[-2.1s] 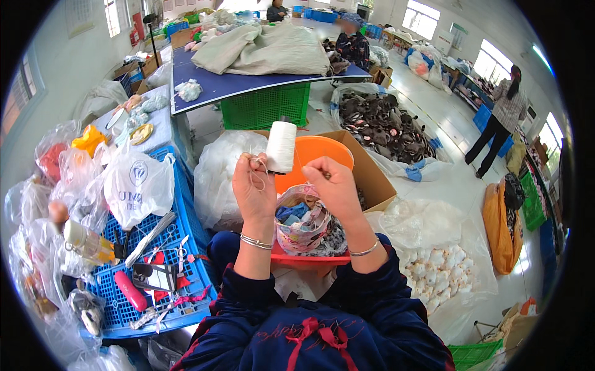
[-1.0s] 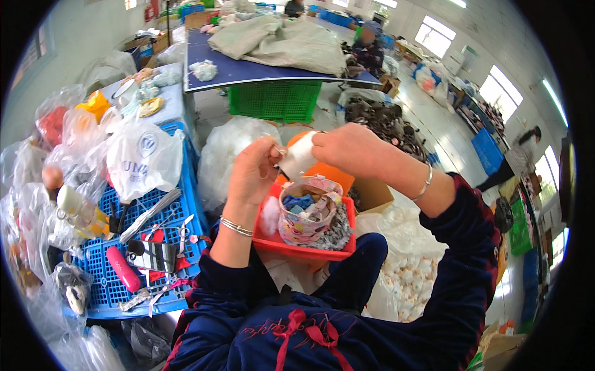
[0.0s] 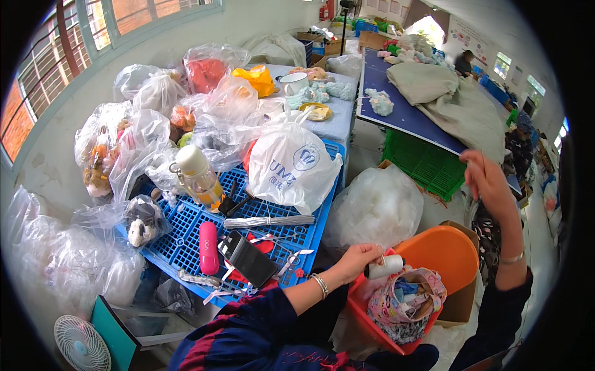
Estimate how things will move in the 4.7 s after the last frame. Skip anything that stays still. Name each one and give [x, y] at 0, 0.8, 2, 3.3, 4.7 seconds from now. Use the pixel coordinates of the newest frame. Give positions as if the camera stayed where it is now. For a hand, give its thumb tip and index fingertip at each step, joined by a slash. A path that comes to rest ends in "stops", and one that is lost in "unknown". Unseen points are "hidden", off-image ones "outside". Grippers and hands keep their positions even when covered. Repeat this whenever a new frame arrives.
white thread spool: [385, 266] [381, 265] hidden hidden [360, 256]
yellow bag: [255, 81] [255, 81] [261, 93] [260, 104] [316, 81]
left hand: [381, 249]/[380, 259] [372, 267]/[377, 273] [356, 245]/[362, 248] [356, 239]/[366, 243] [345, 244]/[344, 250]
right hand: [471, 164]/[462, 163] [302, 83]/[293, 84] [281, 131]/[271, 126] [256, 107]/[256, 108] [514, 130]/[513, 111]

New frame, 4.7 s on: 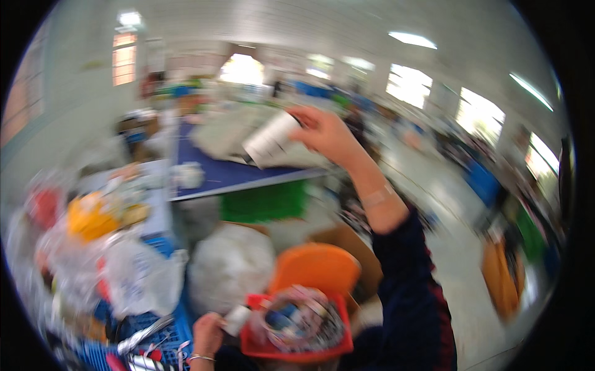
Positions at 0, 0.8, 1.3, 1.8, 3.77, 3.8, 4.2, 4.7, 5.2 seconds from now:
white thread spool: [236, 320] [225, 311] [232, 314] [228, 315] [219, 317] [219, 317] [223, 317] [231, 316] [239, 321]
white thread spool with black core: [272, 137] [533, 231] [527, 228] [521, 221] [539, 197] stops
white thread spool: hidden hidden hidden [477, 157] [477, 157] [477, 157] [478, 174] [488, 185] [404, 246]
left hand: [216, 319]/[218, 324] [194, 303]/[200, 308] [201, 307]/[207, 310] [197, 307]/[204, 312] [190, 317]/[198, 317] [190, 317]/[197, 317] [195, 315]/[201, 317] [205, 312]/[205, 320] [212, 319]/[212, 325]
right hand: [291, 138]/[288, 118] [529, 223]/[528, 228] [522, 220]/[521, 222] [517, 215]/[518, 217] [487, 170]/[475, 171] [486, 170]/[474, 171] [471, 181]/[485, 167] [484, 187]/[493, 194] [410, 251]/[413, 239]

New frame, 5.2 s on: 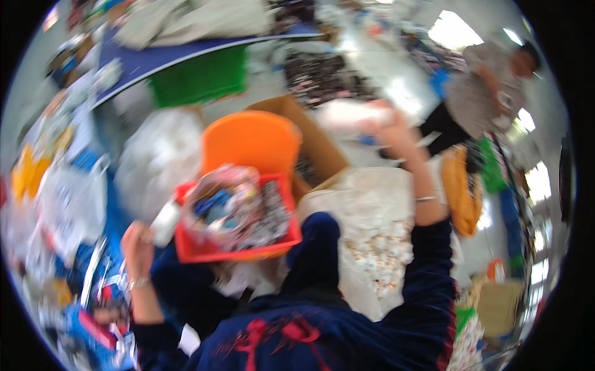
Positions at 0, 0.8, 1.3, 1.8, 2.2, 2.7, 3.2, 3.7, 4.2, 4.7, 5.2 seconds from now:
white thread spool: [165, 223] [161, 218] [161, 217] [160, 218] [161, 218] [162, 218] [166, 217] [172, 221] [187, 223] [216, 192] [238, 187]
white thread spool: [351, 116] [320, 157] [322, 153] [322, 152] [337, 144] [447, 128] [390, 130] [272, 190] [259, 222] stops
left hand: [137, 228]/[139, 236] [130, 228]/[135, 220] [129, 224]/[137, 223] [129, 224]/[137, 222] [129, 225]/[137, 224] [131, 223]/[138, 224] [136, 220]/[137, 230] [146, 220]/[151, 230] [159, 224]/[166, 234] [200, 202]/[208, 207] [230, 198]/[235, 199]
right hand: [360, 123]/[363, 109] [323, 164]/[326, 146] [322, 161]/[325, 142] [322, 160]/[325, 140] [335, 152]/[338, 134] [451, 129]/[440, 131] [396, 126]/[390, 123] [269, 174]/[281, 175] [278, 167]/[280, 170] [238, 206]/[234, 202] [243, 206]/[241, 204]

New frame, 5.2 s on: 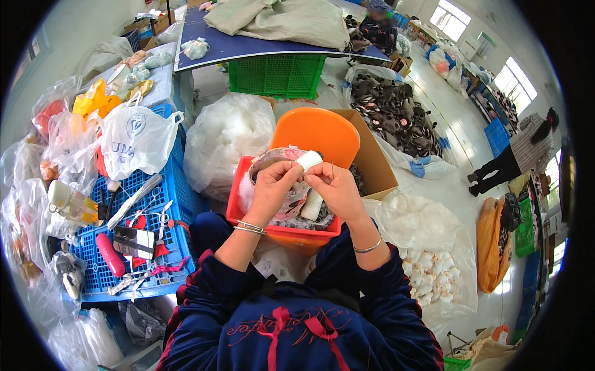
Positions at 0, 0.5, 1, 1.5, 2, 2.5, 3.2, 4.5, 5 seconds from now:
white thread spool: [308, 162] [307, 171] [308, 176] [301, 185] [300, 172] [307, 163] [304, 173] [308, 184] [322, 167]
left hand: [298, 169]/[302, 172] [289, 162]/[292, 171] [288, 163]/[290, 173] [288, 170]/[288, 181] [283, 165]/[289, 171] [287, 164]/[293, 173] [283, 165]/[288, 174] [293, 179]/[294, 190] [308, 154]/[315, 162]
right hand: [307, 179]/[306, 177] [339, 178]/[337, 175] [338, 174]/[336, 172] [320, 187]/[319, 183] [312, 179]/[314, 176] [307, 177]/[308, 175] [346, 150]/[346, 150] [318, 184]/[318, 181] [337, 150]/[335, 150]

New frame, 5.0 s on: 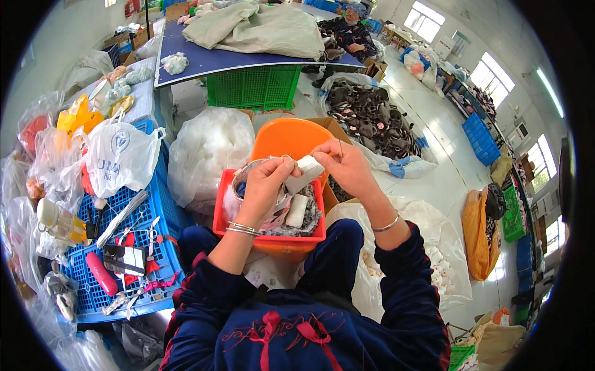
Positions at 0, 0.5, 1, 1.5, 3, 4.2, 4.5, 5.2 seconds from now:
white thread spool: [304, 173] [320, 142] [326, 142] [320, 146] [302, 151] [310, 150] [316, 140] [317, 138]
left hand: [290, 162]/[297, 169] [301, 141]/[312, 141] [307, 139]/[316, 139] [289, 134]/[299, 133] [282, 144]/[293, 141] [253, 142]/[275, 146] [272, 122]/[296, 122] [279, 122]/[298, 122]
right hand: [317, 157]/[316, 157] [303, 157]/[310, 150] [316, 153]/[318, 150] [353, 140]/[350, 143] [306, 163]/[312, 155] [355, 138]/[351, 141] [337, 129]/[339, 137] [330, 129]/[327, 134]

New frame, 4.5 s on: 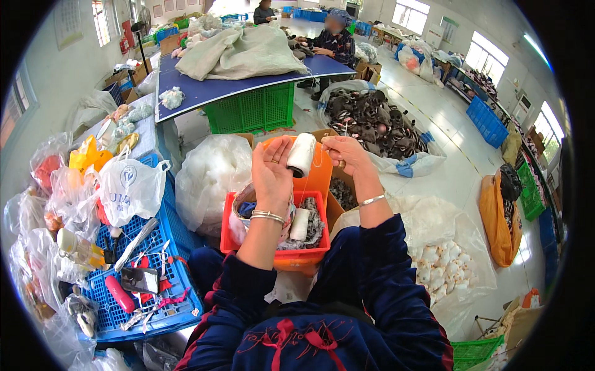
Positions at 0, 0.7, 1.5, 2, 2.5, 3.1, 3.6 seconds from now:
white thread spool: [301, 155] [306, 152] [305, 153] [323, 163] [322, 158] [323, 157] [326, 162]
left hand: [257, 144]/[279, 141] [267, 143]/[285, 140] [287, 146]/[296, 141] [324, 164]/[319, 151] [321, 150]/[324, 146] [321, 151]/[324, 146] [325, 155]/[328, 150]
right hand: [324, 140]/[327, 148] [320, 141]/[318, 147] [323, 145]/[324, 151] [335, 149]/[335, 153] [340, 148]/[340, 155] stops

